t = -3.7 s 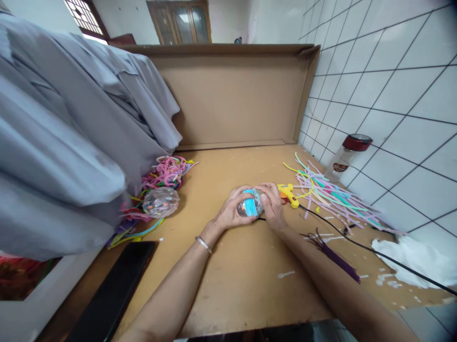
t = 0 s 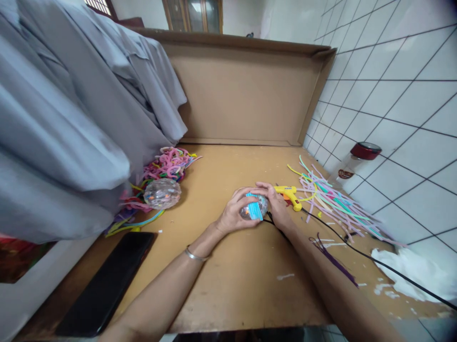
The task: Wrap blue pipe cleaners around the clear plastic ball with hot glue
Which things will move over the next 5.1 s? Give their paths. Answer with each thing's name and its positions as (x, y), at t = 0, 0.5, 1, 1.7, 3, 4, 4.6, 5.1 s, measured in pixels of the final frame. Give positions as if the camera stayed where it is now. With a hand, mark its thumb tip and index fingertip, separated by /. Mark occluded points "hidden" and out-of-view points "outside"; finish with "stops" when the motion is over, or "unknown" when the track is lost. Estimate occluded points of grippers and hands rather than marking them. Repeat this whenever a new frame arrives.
clear plastic ball wrapped with blue pipe cleaners: (254, 206) (254, 206) (250, 203) (246, 201) (245, 197) (238, 193) stops
left hand: (260, 220)/(259, 202) (259, 220)/(257, 199) (254, 213)/(252, 194) (253, 212)/(251, 194) (236, 191)/(238, 184) (220, 179)/(241, 180) (233, 188)/(235, 177) (248, 198)/(233, 181)
right hand: (271, 189)/(252, 197) (271, 188)/(253, 195) (256, 204)/(253, 195) (253, 204)/(249, 204) (259, 199)/(260, 184) (246, 204)/(251, 188) (252, 201)/(252, 192) (256, 202)/(250, 196)

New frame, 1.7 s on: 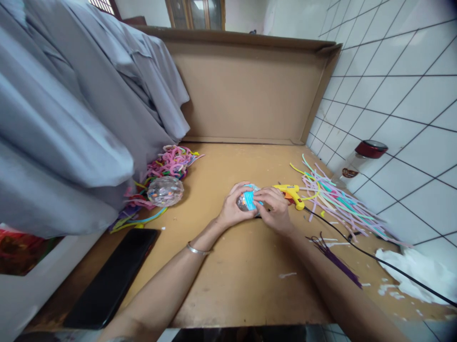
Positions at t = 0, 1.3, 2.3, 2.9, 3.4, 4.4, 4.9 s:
clear plastic ball wrapped with blue pipe cleaners: (248, 199) (247, 195) (240, 191) (242, 188) (242, 190) (243, 192) (246, 193)
left hand: (255, 210)/(253, 192) (238, 189)/(240, 182) (222, 177)/(243, 178) (235, 186)/(238, 175) (250, 196)/(235, 179) (254, 200)/(240, 181) (255, 204)/(243, 181)
right hand: (255, 202)/(251, 202) (261, 197)/(262, 182) (248, 202)/(253, 186) (254, 199)/(255, 190) (258, 199)/(253, 194) (259, 201)/(251, 199) (260, 200)/(253, 198)

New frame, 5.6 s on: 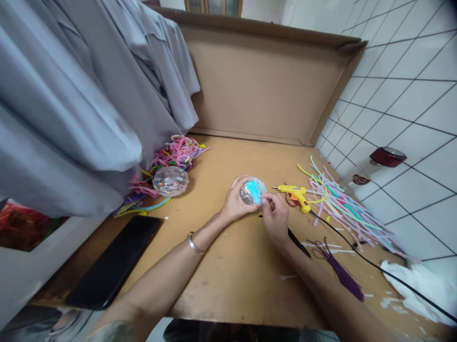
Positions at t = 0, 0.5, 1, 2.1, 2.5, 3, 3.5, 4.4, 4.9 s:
clear plastic ball wrapped with blue pipe cleaners: (253, 192) (254, 196) (257, 199) (257, 203) (257, 202) (256, 202) (257, 204) (259, 207) (259, 207)
left hand: (260, 204)/(253, 182) (261, 209)/(258, 187) (262, 212)/(257, 185) (261, 218)/(262, 191) (260, 217)/(262, 190) (259, 215)/(262, 189) (258, 218)/(263, 191) (257, 222)/(265, 196) (256, 221)/(266, 196)
right hand: (264, 199)/(261, 198) (259, 201)/(262, 199) (275, 197)/(267, 193) (268, 197)/(264, 196) (268, 197)/(266, 198) (267, 196)/(265, 200) (273, 196)/(266, 197) (275, 188)/(263, 194) (276, 187)/(262, 192)

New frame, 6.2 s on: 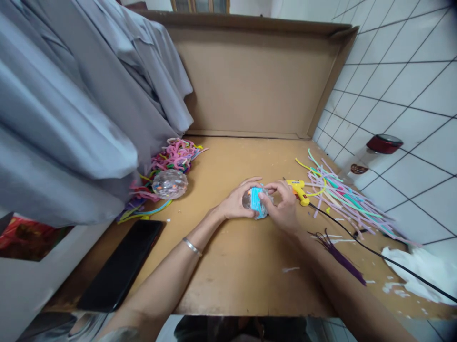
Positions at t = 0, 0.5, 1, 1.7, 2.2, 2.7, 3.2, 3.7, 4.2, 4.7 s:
right hand: (262, 192)/(263, 191) (259, 193)/(261, 196) (271, 186)/(264, 190) (272, 181)/(260, 189) (285, 177)/(283, 177) (287, 188)/(300, 189) (291, 185)/(300, 187) (287, 182)/(289, 177) (266, 191)/(263, 191) (282, 178)/(280, 178)

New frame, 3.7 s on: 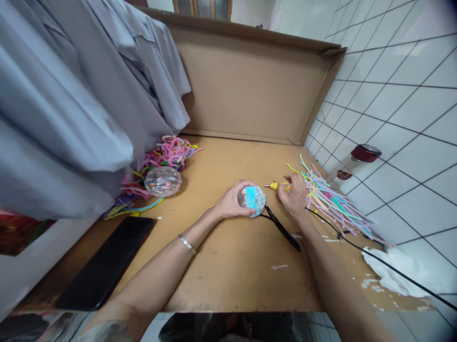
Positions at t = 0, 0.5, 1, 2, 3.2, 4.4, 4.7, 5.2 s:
yellow hot glue gun: (283, 186) (287, 189) (287, 189) (288, 174) (276, 176) stops
left hand: (254, 213)/(254, 187) (255, 216)/(258, 191) (253, 210)/(252, 186) (250, 205)/(246, 182) stops
right hand: (279, 184)/(281, 180) (259, 191)/(256, 192) (274, 180)/(273, 180) (284, 181)/(292, 179) (278, 184)/(283, 186) stops

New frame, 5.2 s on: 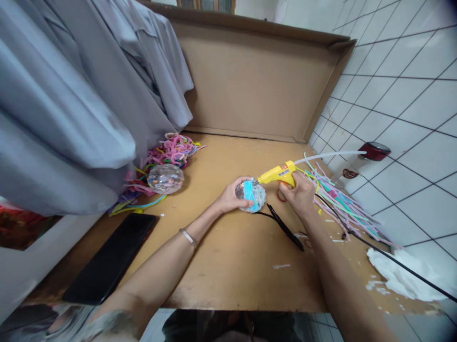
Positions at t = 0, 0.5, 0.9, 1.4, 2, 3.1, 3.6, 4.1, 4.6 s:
yellow hot glue gun: (281, 174) (282, 174) (283, 172) (284, 182) (284, 177) (292, 188) stops
right hand: (284, 183)/(288, 186) (284, 182)/(291, 188) (282, 180)/(290, 185) (285, 185)/(290, 185) (286, 185)/(290, 185) (264, 188)/(258, 189) (259, 191)/(260, 194) (256, 193)/(258, 196) (257, 195)/(257, 196)

